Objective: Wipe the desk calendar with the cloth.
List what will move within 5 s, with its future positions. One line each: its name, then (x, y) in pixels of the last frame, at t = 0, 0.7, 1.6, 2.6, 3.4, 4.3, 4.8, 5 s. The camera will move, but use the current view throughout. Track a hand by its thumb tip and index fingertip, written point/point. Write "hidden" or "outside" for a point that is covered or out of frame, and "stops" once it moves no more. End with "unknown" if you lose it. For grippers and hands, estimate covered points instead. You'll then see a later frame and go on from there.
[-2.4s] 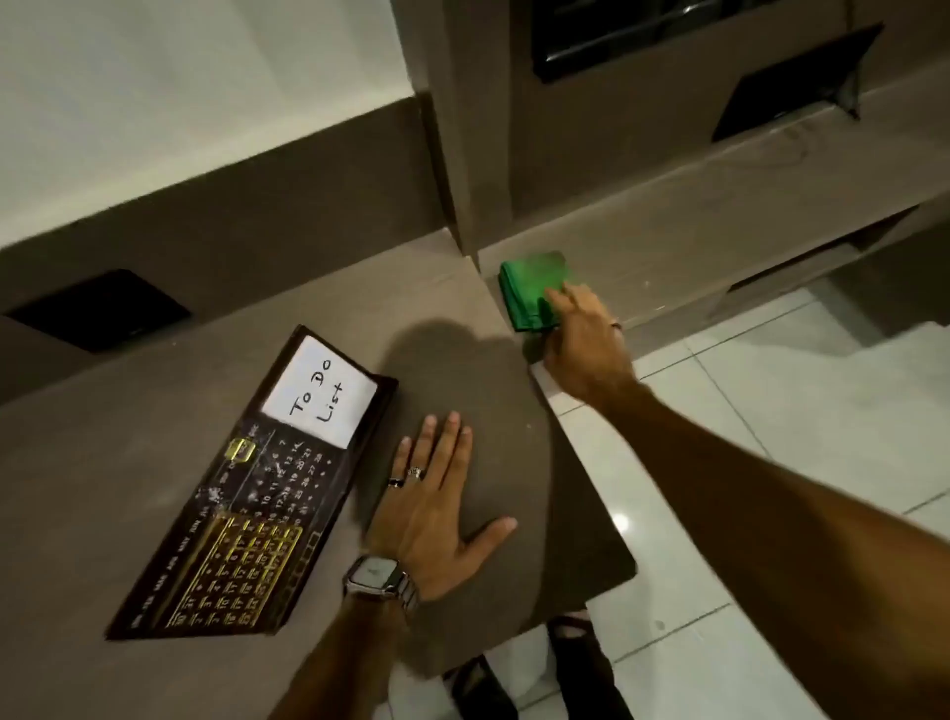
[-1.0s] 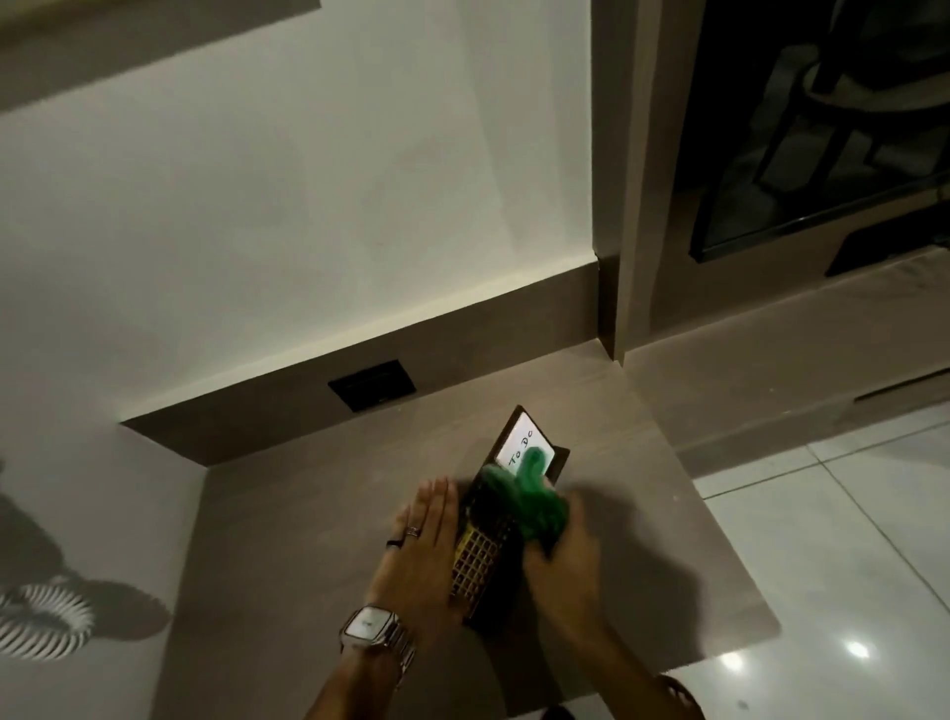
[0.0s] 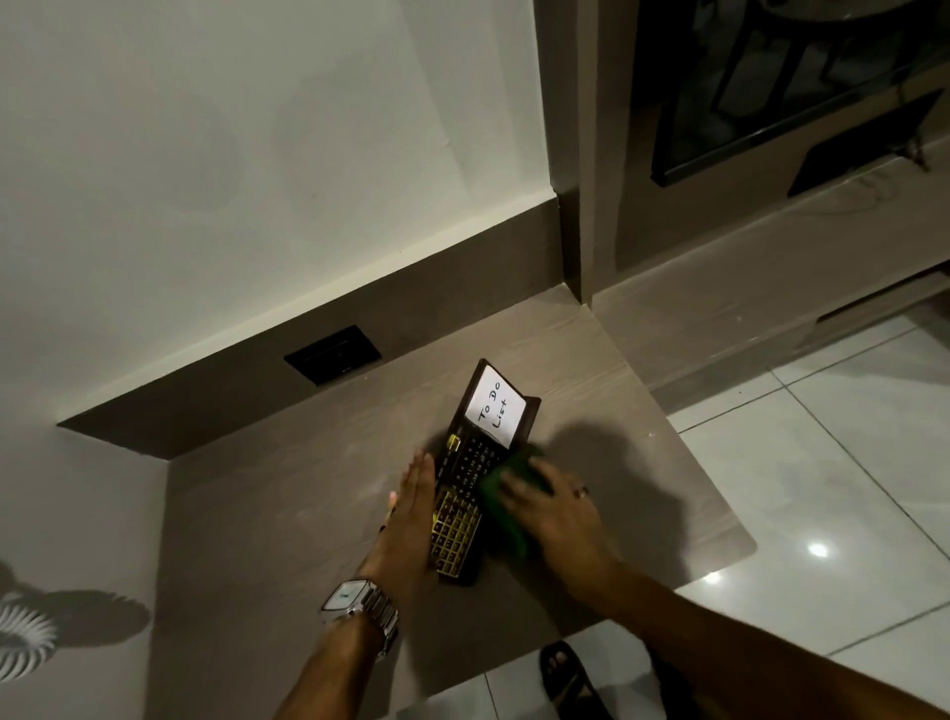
green cloth: (509, 497) (474, 516) (505, 537) (536, 407) (487, 563) (465, 478) (474, 481) (466, 501)
left hand: (465, 536)/(423, 449) (464, 529)/(425, 448) (463, 552)/(426, 449) (442, 552)/(426, 449) (453, 548)/(425, 451) (440, 517)/(402, 474) (451, 566)/(412, 452) (448, 576)/(421, 458)
right hand: (522, 547)/(490, 489) (502, 555)/(463, 485) (513, 533)/(495, 512) (549, 433)/(530, 408) (511, 615)/(471, 589) (489, 534)/(452, 461) (498, 532)/(458, 464) (504, 536)/(449, 487)

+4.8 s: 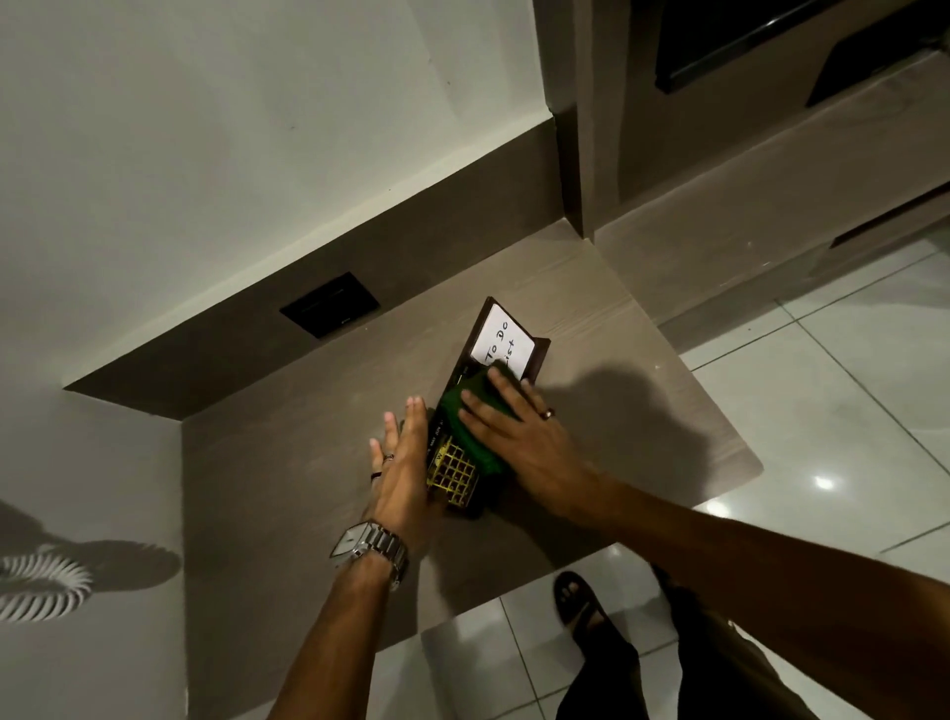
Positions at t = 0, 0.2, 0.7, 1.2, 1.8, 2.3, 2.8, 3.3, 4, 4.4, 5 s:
green cloth: (478, 420) (471, 440) (489, 403) (468, 368) (498, 321) (471, 397) (476, 460) (508, 433) (488, 476) (547, 330) (546, 340)
left hand: (460, 501)/(414, 394) (457, 511)/(423, 398) (459, 506)/(428, 408) (450, 507)/(428, 409) (446, 505)/(433, 410) (446, 505)/(422, 410) (451, 503)/(425, 406) (449, 497)/(425, 403) (460, 488)/(431, 397) stops
right hand: (505, 469)/(461, 403) (511, 472)/(453, 426) (512, 444)/(469, 393) (506, 403)/(453, 376) (530, 363)/(493, 306) (496, 455)/(466, 382) (500, 506)/(463, 445) (522, 469)/(491, 417) (521, 540)/(484, 508) (563, 350)/(541, 332) (558, 365)/(538, 346)

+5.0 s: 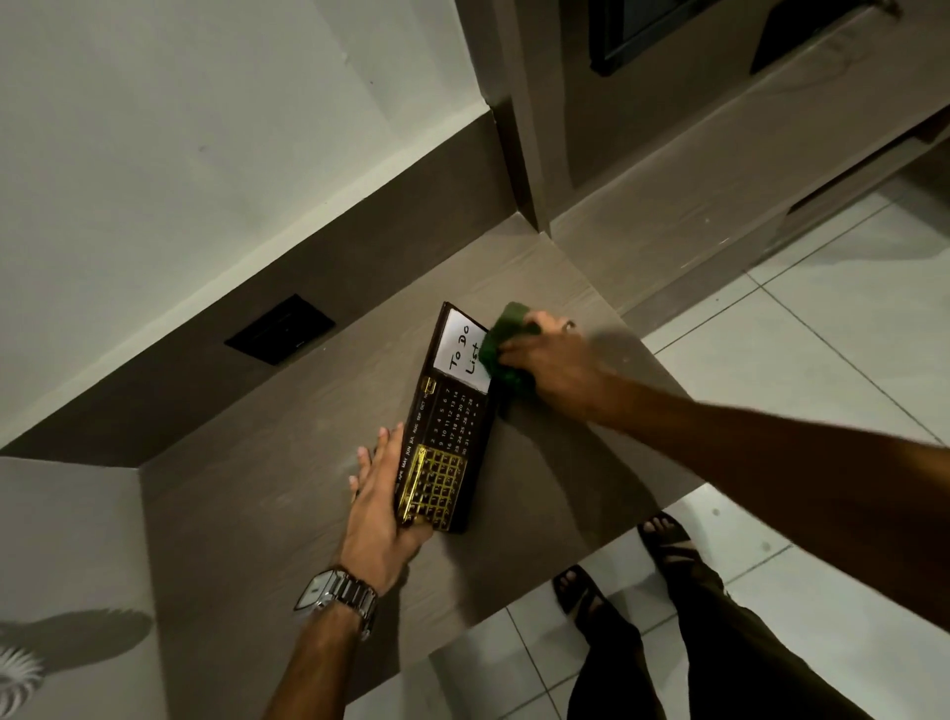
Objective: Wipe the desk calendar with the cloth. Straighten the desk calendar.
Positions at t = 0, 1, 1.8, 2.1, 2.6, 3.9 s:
green cloth: (509, 347) (499, 482) (605, 267) stops
dark desk calendar with To Do List note: (450, 420) (447, 420) (445, 425) (445, 425) (442, 423) (397, 393)
left hand: (430, 519)/(391, 423) (444, 512)/(373, 419) (620, 414)/(577, 363) (621, 417)/(577, 364) (468, 384)/(443, 341) (278, 433)/(276, 426)
right hand: (525, 372)/(501, 355) (532, 490)/(483, 452) (626, 303)/(595, 255) (617, 311)/(588, 265) (456, 311)/(447, 287) (450, 304)/(447, 307)

